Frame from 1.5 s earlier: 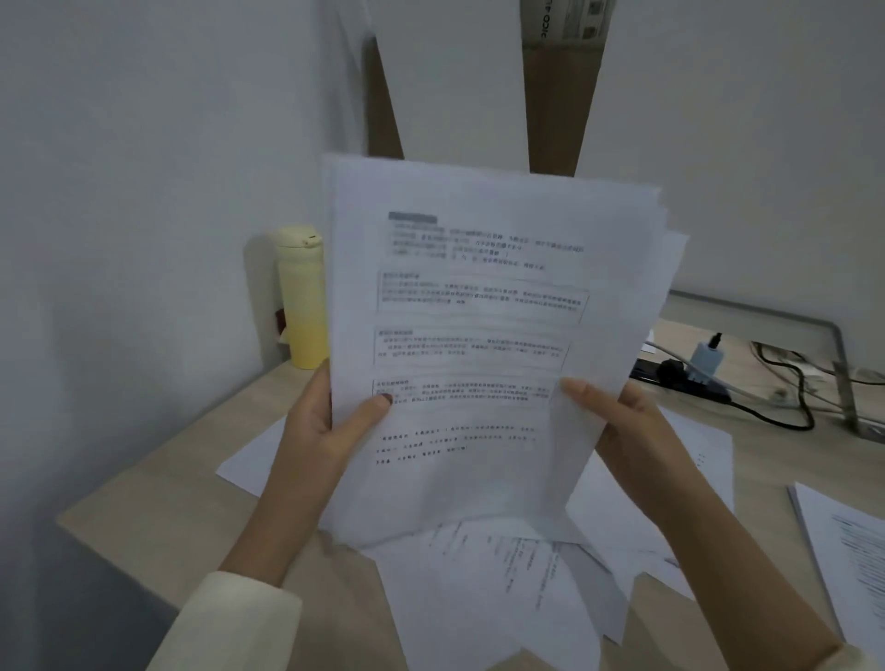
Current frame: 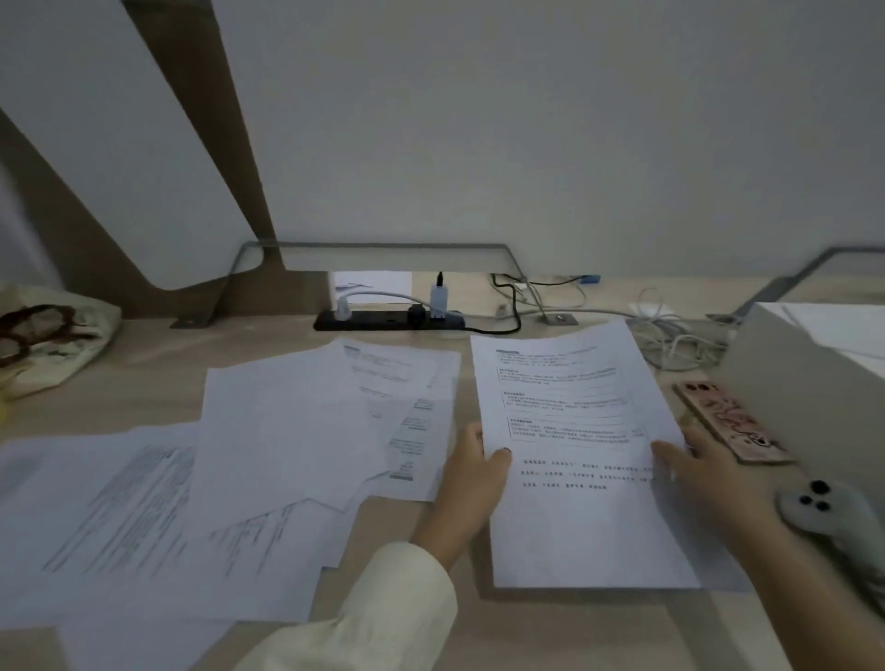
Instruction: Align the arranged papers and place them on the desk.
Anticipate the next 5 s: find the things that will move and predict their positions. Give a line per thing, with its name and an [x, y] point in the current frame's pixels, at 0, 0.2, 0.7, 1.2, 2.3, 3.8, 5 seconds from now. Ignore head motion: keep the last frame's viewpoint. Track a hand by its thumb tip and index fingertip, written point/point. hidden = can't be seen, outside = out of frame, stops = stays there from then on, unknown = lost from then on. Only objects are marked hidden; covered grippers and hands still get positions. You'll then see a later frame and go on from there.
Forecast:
stack of printed papers: [574, 457] [607, 469] [574, 472] [532, 434] stops
bundle of printed sheets: [118, 526] [118, 526] [118, 526] [118, 526] [115, 518] [263, 405] [217, 493]
sheets with boxed text: [290, 429] [290, 429] [290, 429] [290, 429] [268, 430] hidden [296, 384]
left hand: [509, 446]/[504, 427] [536, 472]/[528, 439] [527, 476]/[507, 440] [366, 444]/[352, 407] [226, 515]/[214, 458] [125, 493]/[148, 490] [127, 515]/[135, 488]
right hand: [656, 442]/[648, 449] [676, 458]/[672, 466] [638, 463]/[652, 443] [396, 420]/[393, 402] [345, 424]/[366, 429] [376, 374]/[360, 384] [358, 407]/[354, 411]

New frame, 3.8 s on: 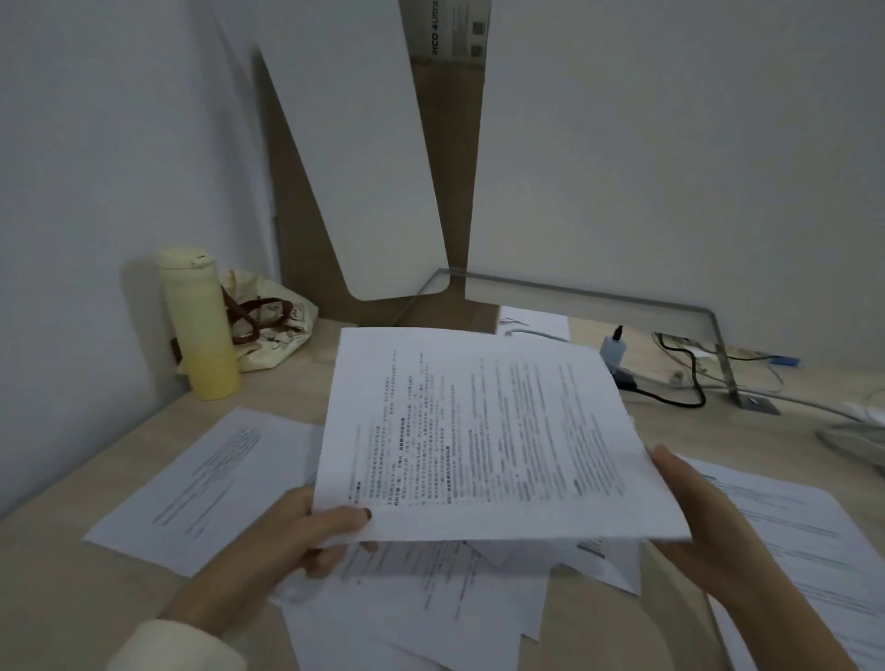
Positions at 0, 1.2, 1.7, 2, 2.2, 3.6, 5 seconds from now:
bundle of printed sheets: [484, 440] [389, 505] [385, 500] [389, 498] [392, 491] [411, 524] [384, 542]
sheets with boxed text: hidden [506, 427] [532, 413] [572, 331] [612, 259] hidden hidden
left hand: [378, 502]/[387, 502] [338, 510]/[341, 484] [334, 514]/[340, 493] [337, 512]/[341, 488] [338, 512]/[337, 489] [347, 509]/[355, 488] [303, 472]/[320, 470]
right hand: [649, 448]/[601, 447] [545, 458]/[544, 462] [596, 418]/[581, 410] [647, 357]/[631, 345] [668, 324]/[661, 312] [501, 500]/[479, 497] [466, 381]/[463, 388]

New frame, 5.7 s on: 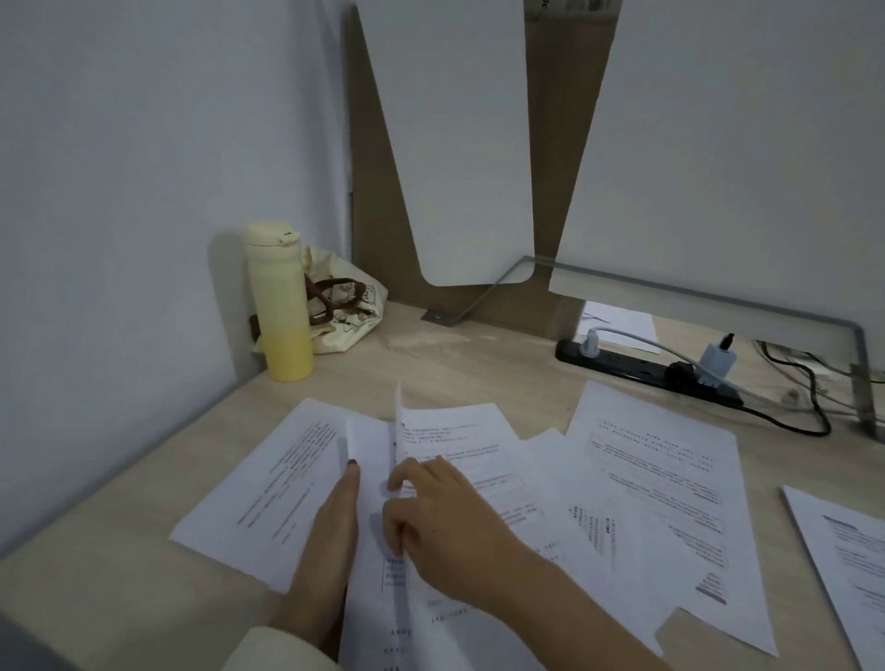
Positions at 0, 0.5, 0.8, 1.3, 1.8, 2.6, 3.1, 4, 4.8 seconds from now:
bundle of printed sheets: [394, 560] [465, 568] [491, 558] [551, 558] [624, 404] [625, 496] outside hidden hidden
sheaf of printed pages: hidden hidden hidden hidden hidden hidden [499, 555] [499, 555] [452, 542]
left hand: [354, 442]/[362, 452] [404, 471]/[400, 468] [425, 503]/[425, 477] [513, 528]/[514, 485] [597, 477]/[559, 386] [559, 491]/[567, 472] [864, 602]/[866, 598] [822, 616]/[764, 541] [357, 585]/[307, 496]
right hand: [400, 519]/[391, 540] [436, 523]/[414, 487] [537, 492]/[526, 459] [592, 538]/[601, 494] [731, 461]/[694, 419] [725, 490]/[701, 480] outside outside [521, 531]/[557, 481]

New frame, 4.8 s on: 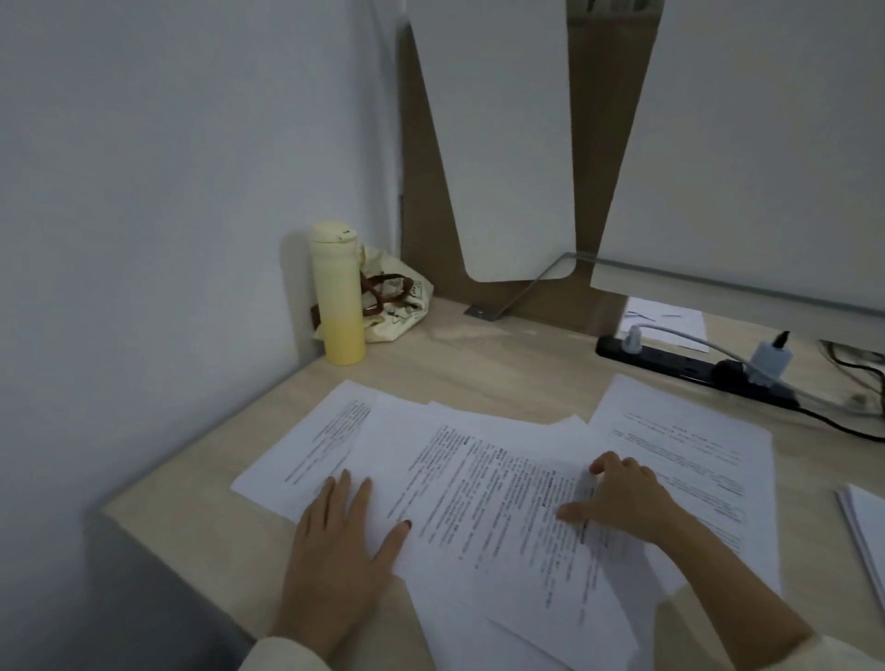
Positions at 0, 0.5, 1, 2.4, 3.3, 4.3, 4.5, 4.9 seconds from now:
sheaf of printed pages: [484, 505] [501, 515] [502, 537] [424, 521] [502, 509] [456, 512] [406, 510] [396, 507]
sheet with dense text: hidden hidden hidden hidden hidden [593, 540] [568, 516] [528, 484]
left hand: [401, 528]/[359, 461] [406, 506]/[367, 467] [510, 454]/[487, 404] [333, 486]/[338, 475] [427, 448]/[440, 458] [395, 485]/[368, 433] [347, 485]/[329, 441] [336, 493]/[310, 451]
right hand: [551, 507]/[589, 467] [574, 507]/[605, 477] [550, 413]/[533, 408] [599, 477]/[598, 481] [561, 589]/[519, 579] [595, 478]/[582, 454] [561, 459]/[572, 430] [550, 450]/[564, 438]

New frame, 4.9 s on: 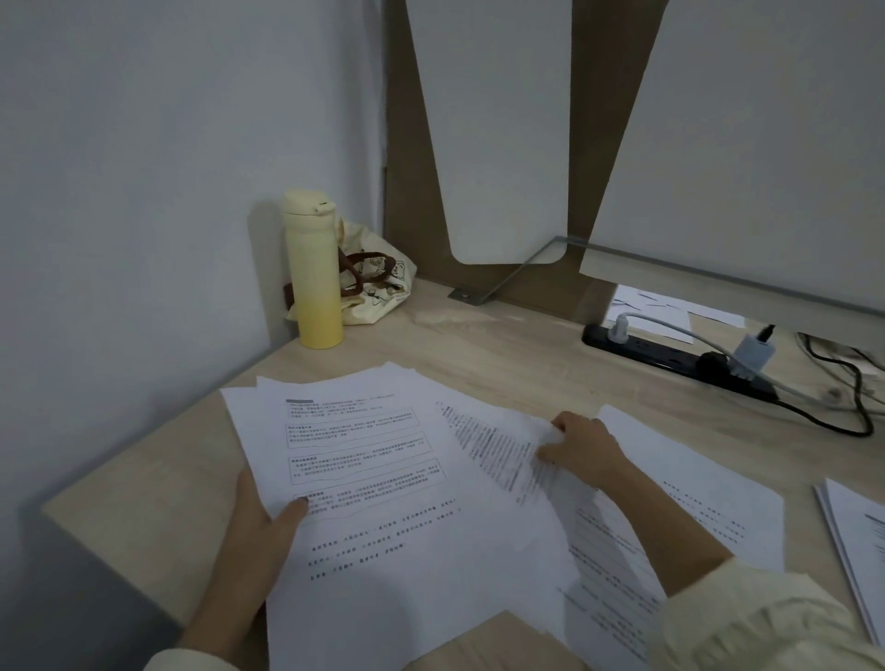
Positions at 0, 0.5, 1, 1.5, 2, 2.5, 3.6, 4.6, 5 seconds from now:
sheaf of printed pages: [373, 505] [441, 520] [456, 529] [462, 545] [479, 533] [487, 528] [520, 540] [649, 378] [609, 411]
sheet with dense text: [512, 477] [627, 344] [703, 567] [469, 545] hidden hidden hidden hidden hidden
single sheet with boxed text: [698, 505] [698, 505] [698, 505] [698, 505] [687, 571] [709, 515] [547, 547] hidden hidden
left hand: [307, 489]/[280, 443] [377, 485]/[360, 437] [406, 494]/[414, 458] [426, 484]/[409, 449] [409, 488]/[411, 461] [404, 483]/[397, 448] [450, 501]/[446, 458] [579, 387]/[549, 332] [537, 461]/[539, 436]
right hand: [536, 443]/[549, 430] [784, 280]/[753, 270] [690, 278]/[666, 291] [430, 397]/[412, 369] [632, 466]/[677, 431] [759, 389]/[774, 379] [602, 552]/[598, 550] [729, 430]/[719, 399] [677, 476]/[656, 448]

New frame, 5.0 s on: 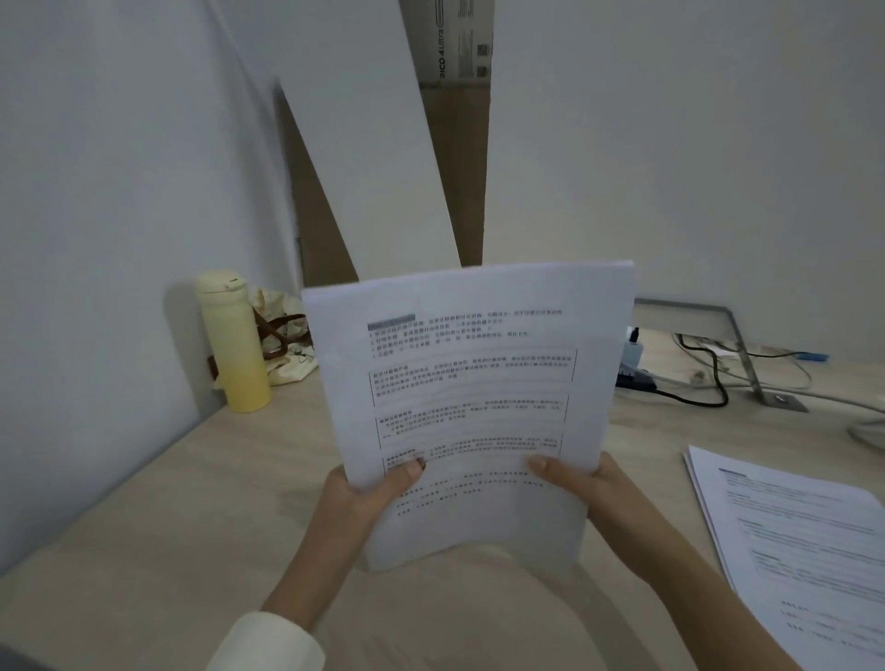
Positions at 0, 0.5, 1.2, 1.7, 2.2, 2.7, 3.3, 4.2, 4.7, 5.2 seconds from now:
stack of printed papers: [802, 546] [802, 546] [883, 634] [818, 623] [688, 557] [650, 459] [637, 418] [652, 441] [645, 442] [629, 392]
sheaf of printed pages: [470, 415] [557, 472] [873, 634] hidden hidden hidden hidden hidden hidden hidden
left hand: [423, 467]/[416, 445] [491, 465]/[492, 442] [796, 577]/[747, 529] [717, 541]/[708, 539] [627, 499]/[630, 474] [565, 442]/[558, 410] [572, 459]/[572, 434] [579, 275]/[580, 290] [771, 368]/[717, 305] [558, 296]/[573, 295]
right hand: [527, 456]/[509, 437] [624, 473]/[612, 460] outside outside [774, 564]/[772, 541] [700, 496]/[678, 458] [686, 474]/[671, 444] [665, 516]/[651, 486] [669, 524]/[647, 496] [784, 484]/[763, 483]

